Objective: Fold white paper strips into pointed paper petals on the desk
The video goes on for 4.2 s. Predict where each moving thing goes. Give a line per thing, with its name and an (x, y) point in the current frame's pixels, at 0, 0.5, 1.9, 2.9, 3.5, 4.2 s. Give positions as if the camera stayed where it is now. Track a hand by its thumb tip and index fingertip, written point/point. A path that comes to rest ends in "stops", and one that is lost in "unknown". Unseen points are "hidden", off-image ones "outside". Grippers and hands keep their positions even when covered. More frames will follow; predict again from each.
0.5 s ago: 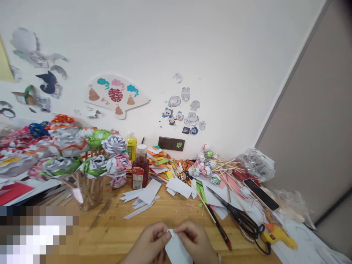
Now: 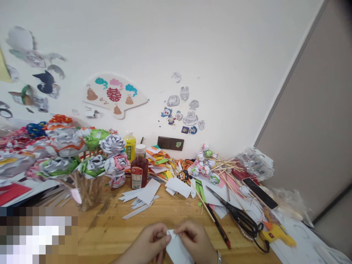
white folded paper piece: (178, 249) (175, 250) (176, 254) (176, 236) (170, 232) (171, 230)
left hand: (173, 235)/(168, 243) (174, 233)/(167, 245) (178, 238)/(166, 248) (171, 225)/(167, 233) (161, 228)/(163, 222) (157, 236)/(160, 240)
right hand: (179, 233)/(172, 236) (173, 240)/(170, 235) (174, 237)/(173, 228) (180, 224)/(177, 225) (184, 229)/(178, 230) (182, 231)/(180, 237)

